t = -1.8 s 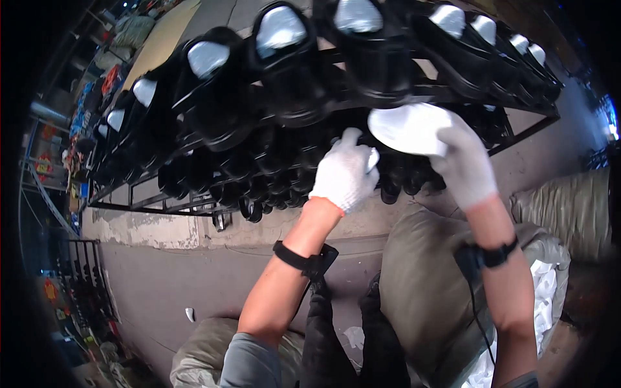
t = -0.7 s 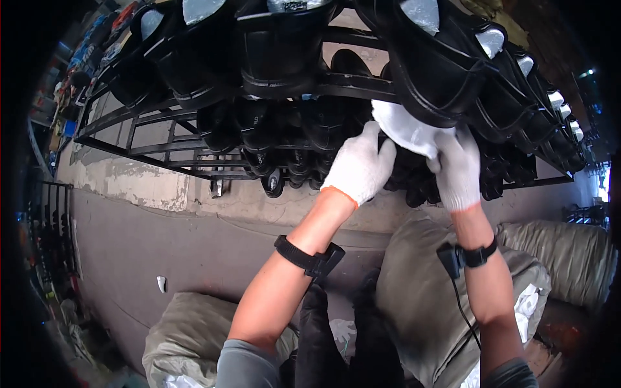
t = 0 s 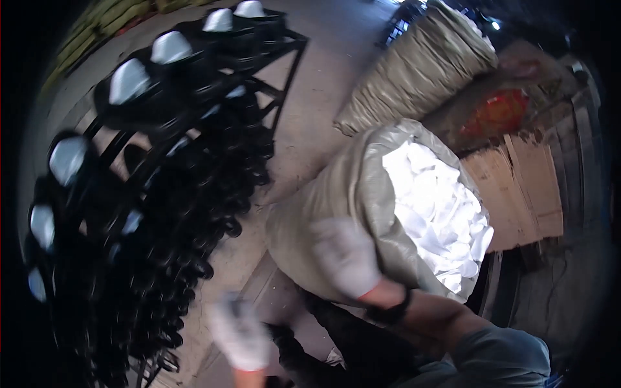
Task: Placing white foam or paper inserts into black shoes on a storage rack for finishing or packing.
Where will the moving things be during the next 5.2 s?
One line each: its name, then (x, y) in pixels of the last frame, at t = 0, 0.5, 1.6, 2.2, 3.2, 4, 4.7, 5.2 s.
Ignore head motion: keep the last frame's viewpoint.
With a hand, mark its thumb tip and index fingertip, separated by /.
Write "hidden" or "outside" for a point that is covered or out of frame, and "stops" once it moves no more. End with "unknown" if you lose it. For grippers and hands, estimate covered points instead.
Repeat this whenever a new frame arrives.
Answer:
white foam shoe insert: hidden hidden (299, 171) (245, 140) hidden hidden hidden hidden
white foam shoe insert: hidden hidden (273, 187) (284, 159) hidden hidden hidden hidden
left hand: (239, 306)/(225, 290) (414, 231)/(414, 218) (270, 178)/(274, 168) (283, 175)/(268, 161) (228, 195)/(220, 193) (162, 248)/(159, 241) (421, 248)/(420, 244) (368, 237)/(351, 245)
right hand: (319, 254)/(316, 236) (420, 180)/(427, 173) (314, 181)/(297, 163) (252, 136)/(246, 135) (202, 173)/(198, 167) (282, 99)/(282, 100) (444, 206)/(446, 207) (415, 232)/(411, 222)

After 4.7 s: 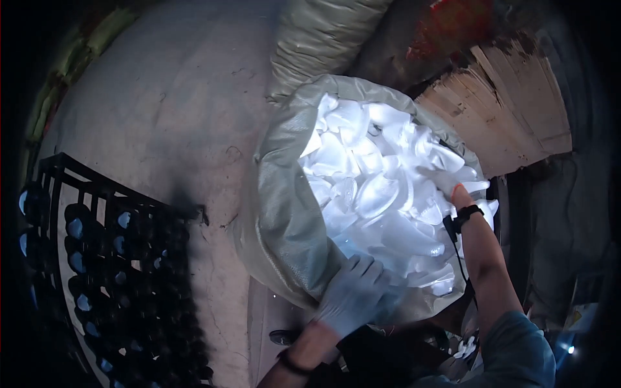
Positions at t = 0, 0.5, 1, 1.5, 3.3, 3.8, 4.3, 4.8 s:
bunch of white foam inserts: hidden (386, 220) (288, 342) (274, 318) (274, 318) (274, 318) hidden hidden
white foam shoe insert: hidden hidden hidden hidden (304, 367) outside (139, 311) hidden
white foam shoe insert: hidden hidden hidden hidden outside outside (168, 315) (171, 358)
left hand: (363, 293)/(366, 279) (289, 287)/(283, 287) (227, 363)/(247, 330) (303, 324)/(250, 301) outside/(304, 381) outside/(224, 379) (168, 319)/(165, 321) (171, 362)/(166, 361)
right hand: (416, 172)/(421, 167) (372, 236)/(365, 220) (302, 362)/(282, 322) (339, 160)/(343, 153) (306, 379)/(299, 358) outside/(212, 386) (137, 309)/(133, 297) (147, 336)/(143, 326)

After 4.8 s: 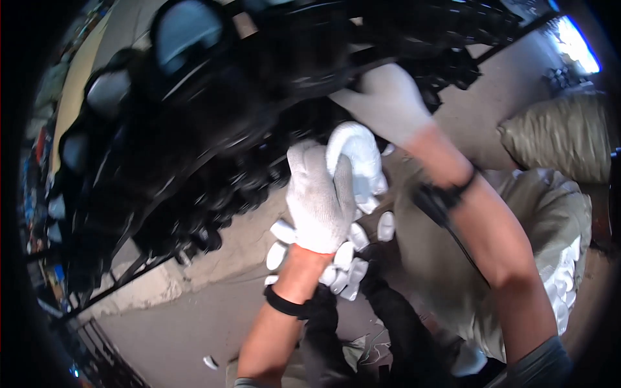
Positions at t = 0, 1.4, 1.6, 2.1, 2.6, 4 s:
white foam shoe insert: hidden (346, 192) (307, 234) (163, 187) (155, 187) (155, 187)
white foam shoe insert: hidden (301, 216) (286, 243) (207, 215) (232, 291) (190, 209)
white foam shoe insert: hidden (283, 251) (283, 251) (283, 251) (283, 251) (267, 242)
white foam shoe insert: hidden (282, 279) (282, 279) (282, 279) (282, 279) (270, 262)
left hand: (342, 161)/(326, 149) (308, 221)/(289, 205) (306, 248)/(286, 217) (216, 238)/(202, 206) (248, 296)/(248, 267) (281, 266)/(269, 260)
right hand: (339, 94)/(343, 85) (351, 203)/(344, 183) (326, 247)/(310, 231) (171, 186)/(162, 163) (247, 290)/(216, 290) (282, 249)/(266, 241)

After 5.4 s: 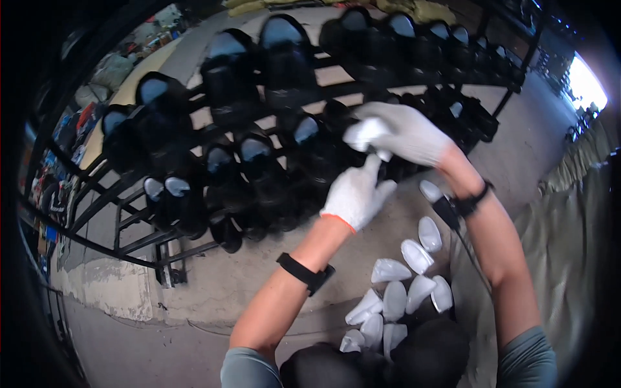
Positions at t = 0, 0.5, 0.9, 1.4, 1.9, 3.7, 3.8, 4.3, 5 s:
white foam shoe insert: (367, 136) (392, 106) (392, 106) (392, 106) (392, 106) hidden hidden hidden hidden
white foam shoe insert: (430, 234) (424, 232) (464, 209) (412, 104) (456, 104) hidden hidden hidden hidden
white foam shoe insert: (390, 271) (390, 271) (422, 251) (453, 171) (497, 129) hidden hidden hidden hidden
white foam shoe insert: (431, 191) (431, 191) (431, 191) hidden hidden (456, 135) (468, 145) hidden hidden
white foam shoe insert: (417, 256) (417, 256) (417, 256) (417, 256) hidden (447, 165) (464, 173) (453, 167) (453, 176)
left hand: (383, 179)/(370, 161) (385, 265)/(391, 242) (412, 256)/(424, 242) (447, 172)/(438, 163) (482, 120)/(483, 130) (444, 170)/(445, 154) (449, 174)/(451, 157) (445, 156)/(443, 153) (435, 178)/(436, 176)
right hand: (374, 135)/(362, 115) (429, 209)/(442, 196) (466, 223)/(478, 207) (421, 118)/(411, 108) (503, 145)/(509, 128) (469, 134)/(467, 136) (466, 138)/(465, 138) (439, 133)/(437, 131) (438, 138)/(441, 137)

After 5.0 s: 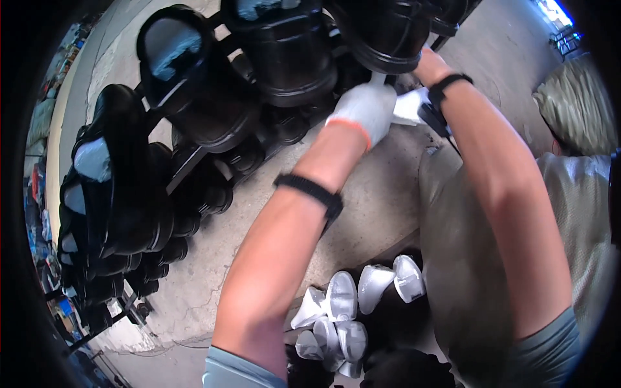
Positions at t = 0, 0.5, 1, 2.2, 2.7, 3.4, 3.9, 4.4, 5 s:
white foam shoe insert: (410, 106) (358, 93) (334, 81) hidden hidden hidden hidden hidden hidden
white foam shoe insert: (408, 278) (408, 278) (408, 278) (369, 266) (307, 188) hidden hidden hidden hidden
white foam shoe insert: (375, 287) (375, 287) (375, 287) (330, 254) (280, 226) (261, 231) (151, 210) hidden hidden
white foam shoe insert: (342, 296) (342, 296) (342, 296) (342, 296) (342, 296) (342, 296) (342, 296) (342, 296) (197, 328)
white foam shoe insert: (310, 307) (310, 307) (310, 307) (310, 307) (310, 307) (310, 307) (310, 307) (310, 302) (188, 315)
left hand: (375, 110)/(378, 104) (345, 104)/(341, 106) (330, 106)/(320, 103) (333, 286)/(341, 262) (260, 256)/(268, 229) (230, 238)/(233, 227) (182, 229)/(178, 216) (291, 306)/(269, 290) (179, 339)/(193, 315)
right hand: (376, 35)/(380, 34) (387, 72)/(372, 55) (313, 69)/(312, 64) (387, 264)/(382, 235) (327, 209)/(318, 170) (222, 158)/(223, 136) (163, 206)/(164, 182) (271, 275)/(254, 245) (207, 335)/(178, 315)

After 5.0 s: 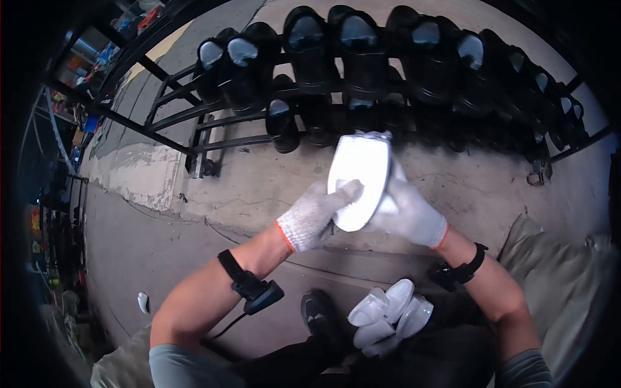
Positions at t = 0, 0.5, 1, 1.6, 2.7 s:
white foam shoe insert: (384, 189) (317, 103) hidden hidden hidden
white foam shoe insert: (357, 180) (344, 161) (344, 263) (392, 312) hidden
small pile of white foam inserts: (390, 313) (390, 313) (390, 313) (395, 339) hidden
left hand: (358, 183)/(365, 184) (311, 165)/(311, 158) (332, 263)/(331, 252) (397, 322)/(390, 319) unknown
right hand: (375, 205)/(366, 169) (316, 112)/(319, 109) (388, 213)/(390, 183) (427, 307)/(445, 290) unknown

